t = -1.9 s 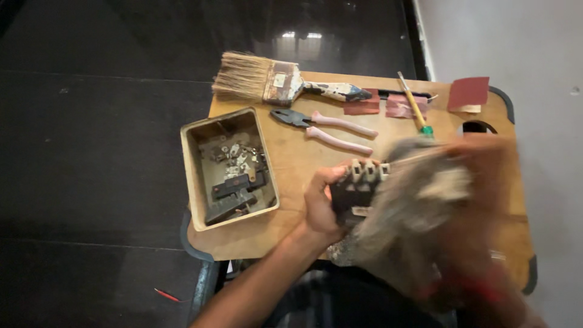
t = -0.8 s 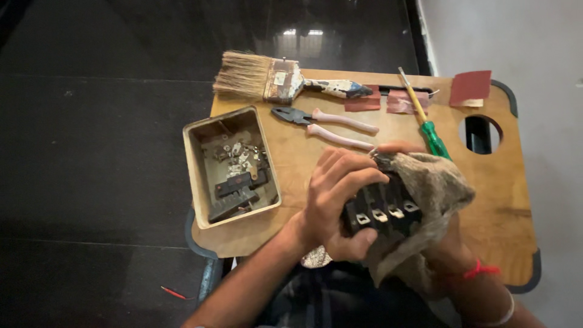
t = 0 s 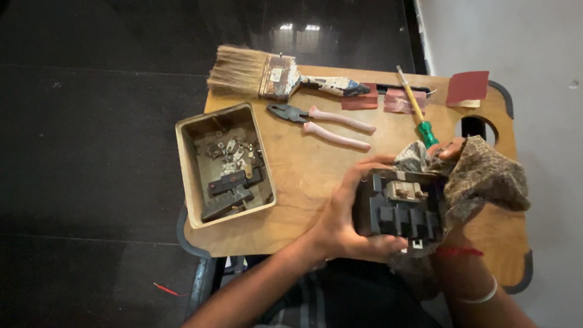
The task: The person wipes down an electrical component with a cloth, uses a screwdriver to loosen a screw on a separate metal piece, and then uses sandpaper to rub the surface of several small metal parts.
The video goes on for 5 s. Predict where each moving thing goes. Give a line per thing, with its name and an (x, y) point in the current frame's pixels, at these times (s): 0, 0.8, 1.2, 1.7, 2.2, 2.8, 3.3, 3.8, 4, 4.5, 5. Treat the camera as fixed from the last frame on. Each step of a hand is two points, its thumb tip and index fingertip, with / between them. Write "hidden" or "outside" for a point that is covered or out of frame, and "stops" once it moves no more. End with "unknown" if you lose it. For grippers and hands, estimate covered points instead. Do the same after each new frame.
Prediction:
black electrical contactor block: (401, 206) (369, 217) (358, 201) (349, 177) (342, 187) (350, 185) (349, 188) (346, 188) (348, 187) (349, 191) (348, 186)
dirty grey cloth: (475, 187) (406, 222) (455, 214) (515, 314) (434, 281) stops
small red sandpaper piece: hidden hidden hidden hidden (374, 181) (401, 193) (396, 186) (382, 196) (386, 193) (404, 209) (419, 223)
left hand: (397, 246)/(386, 170) (391, 252)/(382, 187) (371, 238)/(358, 175) (355, 191)/(345, 156) (357, 181)/(331, 163) (357, 158)/(336, 148) (340, 152)/(341, 153) (331, 148)/(344, 152) (331, 148)/(345, 154) (341, 152)/(347, 152) (340, 147)/(348, 150)
right hand: (452, 186)/(439, 157) (384, 211)/(394, 186) (420, 192)/(432, 170) (452, 272)/(446, 221) (434, 233)/(413, 208) (404, 201)/(408, 189) (381, 207)/(382, 179) (364, 216)/(365, 183) (362, 215)/(366, 177) (355, 221)/(347, 183) (395, 216)/(416, 184)

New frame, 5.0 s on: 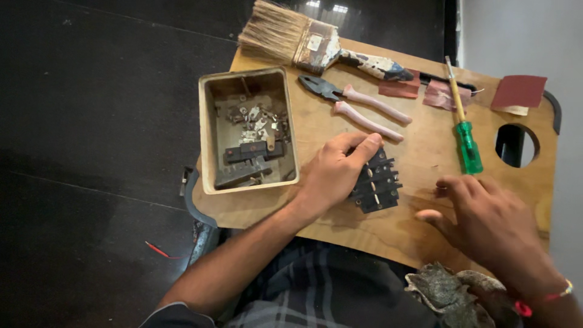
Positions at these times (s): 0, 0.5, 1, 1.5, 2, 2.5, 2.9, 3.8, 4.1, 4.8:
green-handled screwdriver: (462, 118) (459, 120) (485, 193) (465, 181) (453, 184) (453, 187) (448, 186) (455, 190) (450, 192) (452, 202)
small red sandpaper piece: (444, 226) (454, 239) stops
left hand: (375, 138)/(380, 143) (385, 140)/(390, 144) (413, 204)/(378, 133) (395, 200)/(388, 137) (393, 202)/(389, 135) (394, 206)/(390, 138) (393, 200)/(390, 134) (394, 206)/(391, 140) (394, 207)/(388, 143) (392, 207)/(396, 148)
right hand: (418, 219)/(444, 188) (451, 139)/(467, 127) (505, 204)/(489, 179) (498, 199)/(463, 180) (498, 210)/(444, 179) (494, 212)/(447, 184) (487, 222)/(442, 184) (496, 221)/(447, 187) (492, 226)/(446, 192) (488, 230)/(451, 200)

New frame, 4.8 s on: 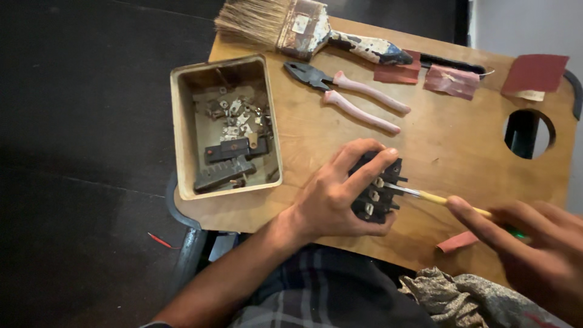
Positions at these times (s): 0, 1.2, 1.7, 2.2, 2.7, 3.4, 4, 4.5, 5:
black electrical contactor block: (377, 189) (372, 180) (384, 187) (435, 214) (344, 138) (333, 129) stops
green-handled screwdriver: (457, 206) (528, 175) (473, 141) (490, 160) (449, 156) (436, 148) (435, 149) (490, 166) (512, 162)
left hand: (388, 212)/(391, 149) (377, 217)/(370, 129) (388, 215)/(387, 148) (451, 256)/(427, 156) (374, 162)/(325, 101) (228, 96)/(220, 83) (237, 96)/(234, 88) (326, 140)/(318, 133) (384, 174)/(383, 165)
right hand: (498, 233)/(457, 201) (563, 200)/(541, 176) (486, 166)/(482, 137) (494, 192)/(498, 152) (448, 188)/(450, 157) (445, 173)/(441, 149) (445, 169)/(442, 143) (497, 161)/(502, 140) (461, 218)/(451, 188)

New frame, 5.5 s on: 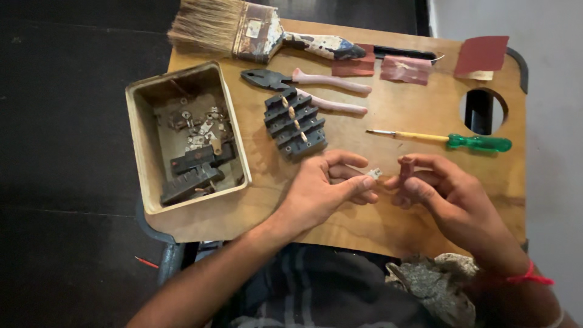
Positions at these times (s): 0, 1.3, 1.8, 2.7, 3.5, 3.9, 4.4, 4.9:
small red sandpaper piece: (406, 175) (434, 147) (397, 150) (429, 138) (432, 142) (422, 157) (440, 150) (429, 158)
small metal contact piece: (373, 174) (397, 144) (401, 149) (408, 158) (413, 163) (414, 160) (415, 156) (416, 152)
left hand: (368, 179)/(367, 165) (391, 156)/(391, 146) (387, 163)/(391, 156) (399, 167)/(400, 164) (403, 170)/(404, 162) (403, 171)/(403, 163) (411, 169)/(412, 160) (405, 164)/(407, 158)
right hand: (410, 184)/(401, 164) (441, 148)/(431, 137) (404, 153)/(415, 143) (422, 145)/(433, 141) (426, 151)/(438, 147) (424, 156)/(434, 153) (433, 153)/(444, 145) (425, 155)/(437, 150)

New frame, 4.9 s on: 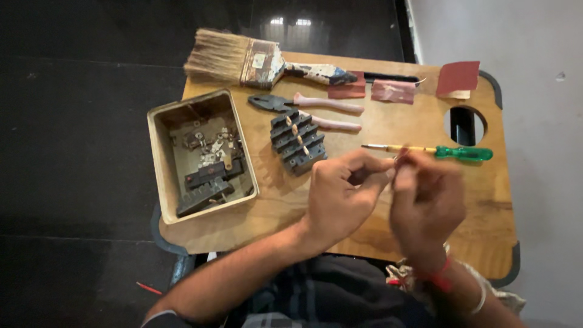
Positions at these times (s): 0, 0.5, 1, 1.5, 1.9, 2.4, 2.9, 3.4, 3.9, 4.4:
green-handled screwdriver: (429, 150) (429, 150) (430, 141) stops
small red sandpaper piece: (402, 160) (435, 148) (399, 137) (387, 178) (385, 180) (388, 172) (373, 162) (384, 163) (368, 158) (373, 161)
small metal contact piece: (395, 159) (375, 177) (336, 160) (364, 190) (358, 177) (365, 181) (372, 185) stops
left hand: (389, 172)/(389, 166) (368, 185)/(365, 180) (334, 169)/(332, 164) (368, 173)/(374, 184) (386, 174)/(385, 190) (373, 174)/(375, 182) (358, 167)/(366, 161) (368, 166)/(371, 150) (362, 168)/(362, 162) (344, 177)/(357, 158)
right hand: (405, 164)/(416, 159) (442, 146)/(454, 129) (408, 143)/(403, 133) (396, 180)/(394, 155) (404, 171)/(397, 157) (401, 175)/(401, 158) (391, 177)/(384, 169) (403, 175)/(399, 177) (396, 169)/(384, 171) (375, 200)/(376, 184)

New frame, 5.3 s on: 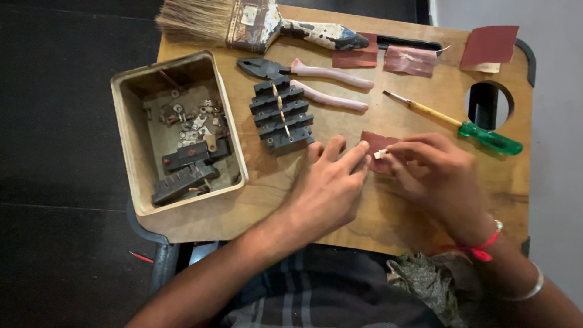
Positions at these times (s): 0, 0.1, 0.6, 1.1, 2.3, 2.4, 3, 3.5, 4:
left hand: (353, 186)/(360, 160) (354, 186)/(362, 161) (358, 196)/(358, 176) (362, 203)/(356, 181) (373, 228)/(370, 174) (372, 227)/(369, 174) (374, 219)/(366, 171) (378, 221)/(373, 173) (376, 219)/(374, 172)
right hand: (390, 160)/(390, 148) (380, 162)/(384, 150) (379, 163)/(381, 156) (378, 167)/(381, 160) (380, 167)/(386, 158) (381, 165)/(385, 156) (381, 167)/(383, 159) (383, 167)/(388, 159) (386, 173)/(388, 164)

